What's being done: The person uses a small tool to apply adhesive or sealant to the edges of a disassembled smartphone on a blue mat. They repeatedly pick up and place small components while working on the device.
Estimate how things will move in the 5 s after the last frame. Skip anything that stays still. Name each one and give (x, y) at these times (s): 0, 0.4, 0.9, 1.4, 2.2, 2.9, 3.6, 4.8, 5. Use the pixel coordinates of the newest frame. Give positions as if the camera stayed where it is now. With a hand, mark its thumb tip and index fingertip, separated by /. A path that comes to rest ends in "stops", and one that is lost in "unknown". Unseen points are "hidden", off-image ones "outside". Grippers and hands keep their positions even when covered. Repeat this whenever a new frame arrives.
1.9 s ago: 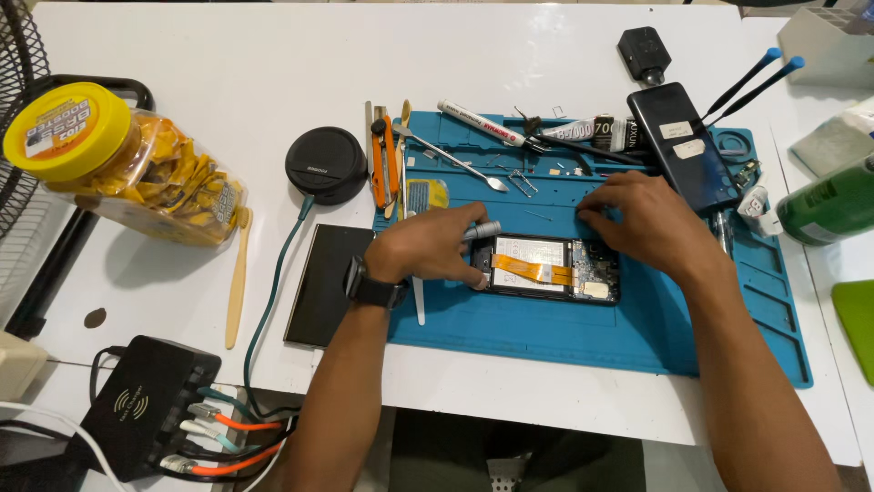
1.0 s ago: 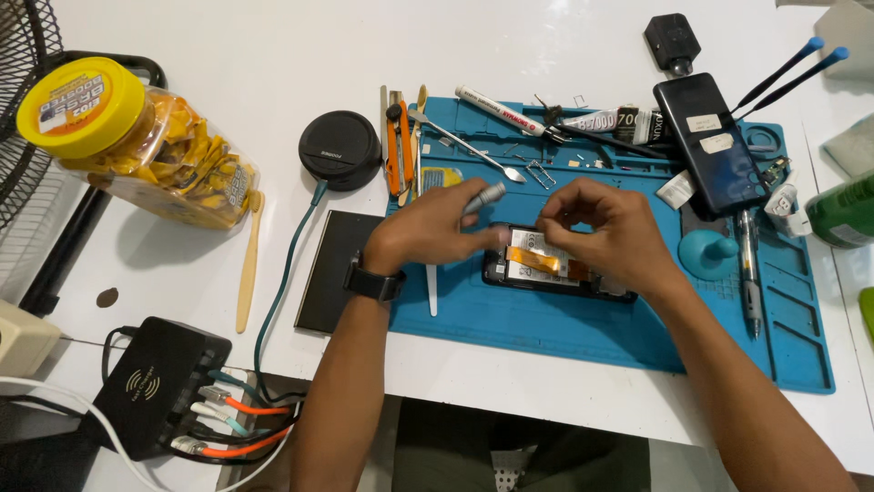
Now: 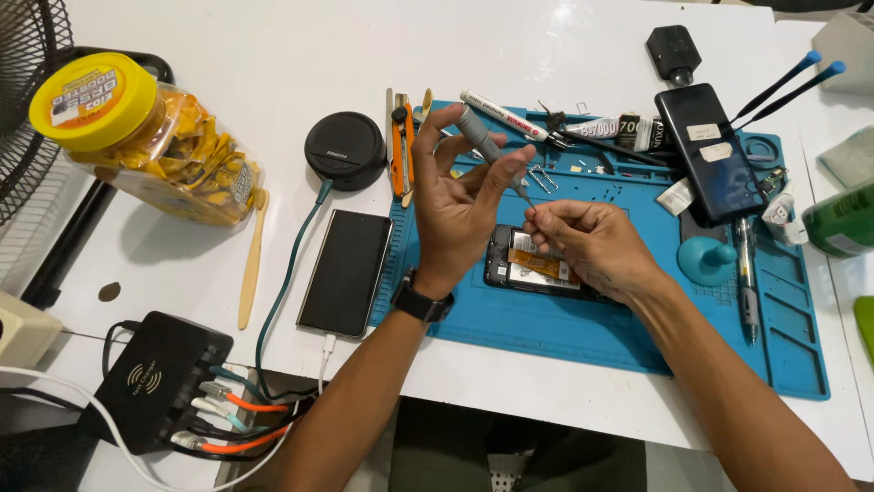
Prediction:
gray precision screwdriver: (486, 146) (494, 148) (501, 154) (499, 151) (499, 152) (500, 152) (504, 185) (506, 193) (505, 195)
left hand: (514, 161)/(465, 109) (519, 169)/(476, 115) (526, 173)/(491, 124) (523, 173)/(485, 124) (524, 175)/(489, 126) (518, 174)/(486, 117) (520, 207)/(515, 145) (516, 213)/(516, 154) (517, 214)/(519, 155)
right hand: (540, 213)/(525, 218) (538, 215)/(524, 222) (538, 213)/(524, 223) (537, 214)/(524, 224) (540, 214)/(527, 225) (532, 218)/(523, 233) (516, 246)/(499, 246) stops

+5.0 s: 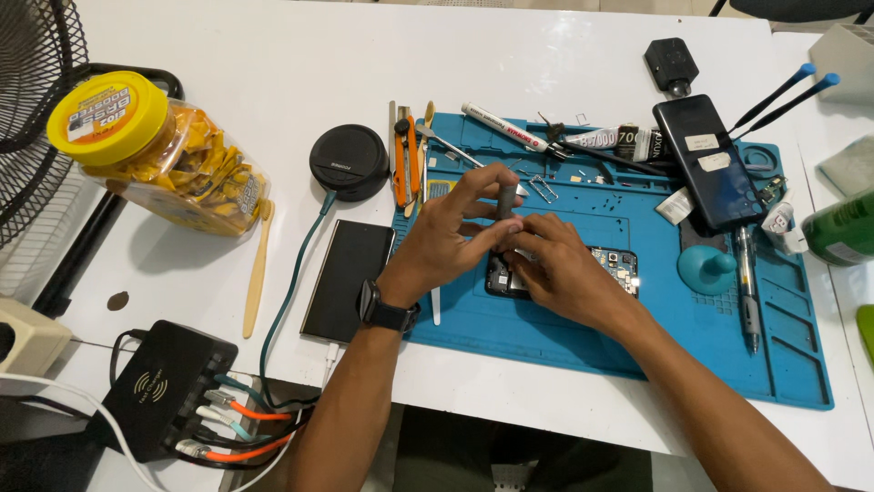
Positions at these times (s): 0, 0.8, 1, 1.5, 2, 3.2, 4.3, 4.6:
gray precision screwdriver: (504, 206) (510, 220) (509, 211) (508, 214) (510, 216) (503, 210) (491, 179) (492, 177)
left hand: (516, 225)/(517, 168) (513, 239)/(524, 193) (511, 230)/(518, 180) (519, 241)/(524, 190) (516, 235)/(525, 179) (507, 236)/(514, 171) (519, 207)/(467, 146) (521, 205)/(470, 145)
right hand: (511, 260)/(498, 255) (622, 230)/(624, 234) (624, 231)/(624, 234) (606, 220)/(612, 222) (564, 232)/(566, 211) (545, 239)/(551, 225) (545, 225)/(556, 218) (543, 228)/(554, 224)

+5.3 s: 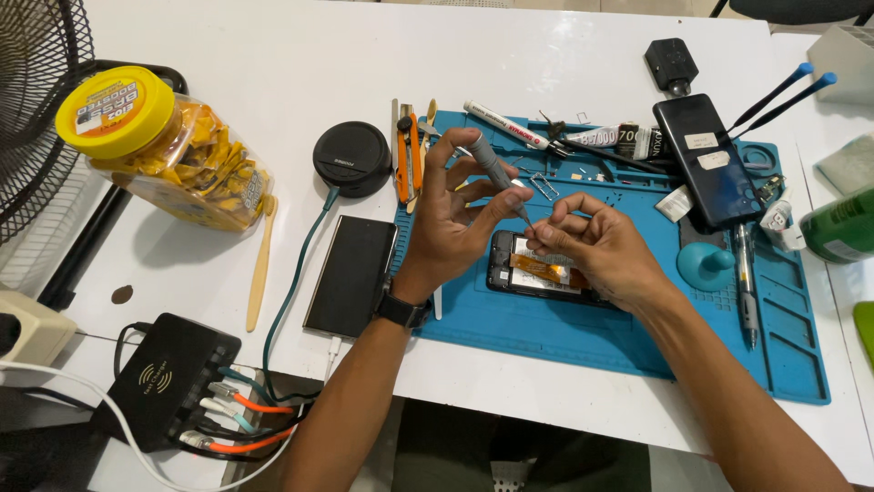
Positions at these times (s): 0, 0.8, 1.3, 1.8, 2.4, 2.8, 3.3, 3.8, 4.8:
gray precision screwdriver: (494, 168) (490, 204) (487, 228) (492, 240) (492, 241) (497, 248) (496, 245) (493, 242) (495, 252)
left hand: (517, 196)/(472, 126) (509, 228)/(496, 162) (498, 251)/(490, 191) (498, 264)/(496, 204) (505, 275)/(500, 223) (502, 274)/(504, 232) (499, 266)/(501, 217) stops
right hand: (542, 230)/(550, 222) (517, 263)/(512, 249) (519, 284)/(500, 266) (527, 279)/(506, 263) (618, 196)/(611, 186) (596, 206)/(599, 197) (593, 192)/(595, 192) (537, 275)/(520, 274) (521, 278)/(505, 285)

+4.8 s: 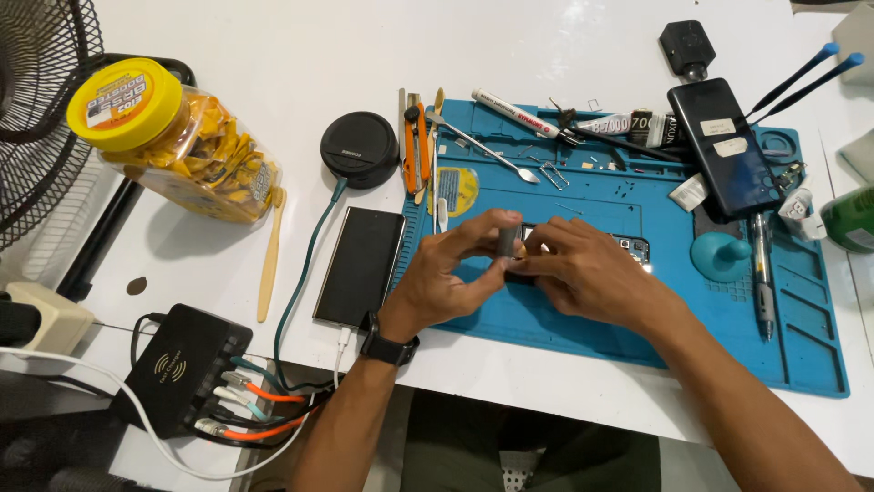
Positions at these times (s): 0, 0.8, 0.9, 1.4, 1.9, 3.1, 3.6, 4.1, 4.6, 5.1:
gray precision screwdriver: (507, 242) (506, 235) (506, 240) (506, 236) (471, 210) (492, 210) (506, 204) (508, 215) (514, 214) (519, 220)
left hand: (511, 261)/(515, 204) (512, 260)/(513, 206) (511, 261)/(514, 205) (514, 260)/(515, 205) (495, 235)/(450, 170) (511, 241)/(477, 168) (519, 230)/(503, 167) (519, 235)/(507, 176) (522, 240)/(515, 185) (522, 244)/(518, 190)
right hand: (533, 268)/(517, 276) (559, 241)/(542, 215) (559, 240)/(544, 215) (560, 241)/(547, 221) (535, 256)/(525, 229) (522, 264)/(513, 241) (534, 256)/(517, 229) (540, 261)/(517, 234) (606, 199)/(599, 177) (637, 212)/(635, 208)

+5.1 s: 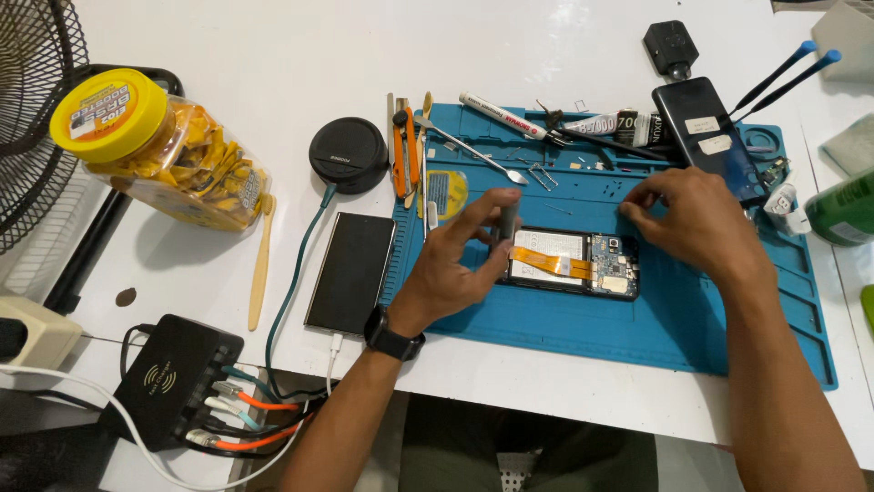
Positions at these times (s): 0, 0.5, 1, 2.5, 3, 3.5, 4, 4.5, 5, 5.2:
gray precision screwdriver: (508, 221) (504, 223) (506, 221) (490, 210) (483, 203) (487, 204) (483, 202) (488, 209) (492, 220) (493, 223)
left hand: (512, 245)/(507, 191) (510, 248)/(510, 194) (522, 249)/(514, 186) (510, 232)/(499, 179) (502, 226)/(460, 169) (499, 227)/(470, 169) (497, 223)/(481, 167) (498, 229)/(485, 175) (505, 245)/(496, 191) (499, 246)/(497, 192)
right hand: (626, 210)/(624, 206) (619, 206)/(628, 212) (565, 231)/(564, 209) (533, 249)/(527, 217) (525, 250)/(520, 222) (521, 254)/(516, 226) (517, 257)/(498, 238) (523, 257)/(497, 243) (648, 163)/(644, 149) (631, 206)/(627, 196)

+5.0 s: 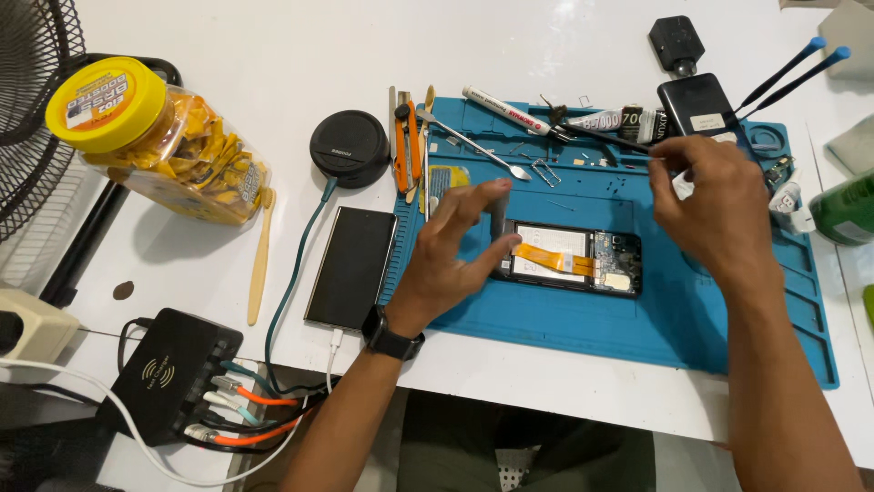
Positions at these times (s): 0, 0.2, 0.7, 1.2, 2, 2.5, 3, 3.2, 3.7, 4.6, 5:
gray precision screwdriver: (497, 217) (498, 220) (499, 212) (503, 215) (503, 208) (505, 212) (490, 208) (493, 207) (495, 209) (508, 235) (507, 235)
left hand: (509, 243)/(502, 188) (504, 243)/(503, 189) (513, 241)/(505, 192) (514, 239)/(507, 188) (513, 233)/(508, 180) (510, 235)/(509, 181) (512, 229)/(485, 174) (518, 231)/(474, 173) (518, 232)/(476, 172) (522, 257)/(514, 197) (521, 261)/(512, 200)
right hand: (654, 162)/(651, 147) (636, 205)/(632, 195) (619, 203)/(630, 211) (590, 205)/(591, 197) (547, 238)/(544, 226) (546, 239)/(541, 225) (532, 254)/(528, 233) (531, 256)/(524, 223) (528, 257)/(524, 220) (541, 271)/(509, 237) (545, 279)/(515, 246)

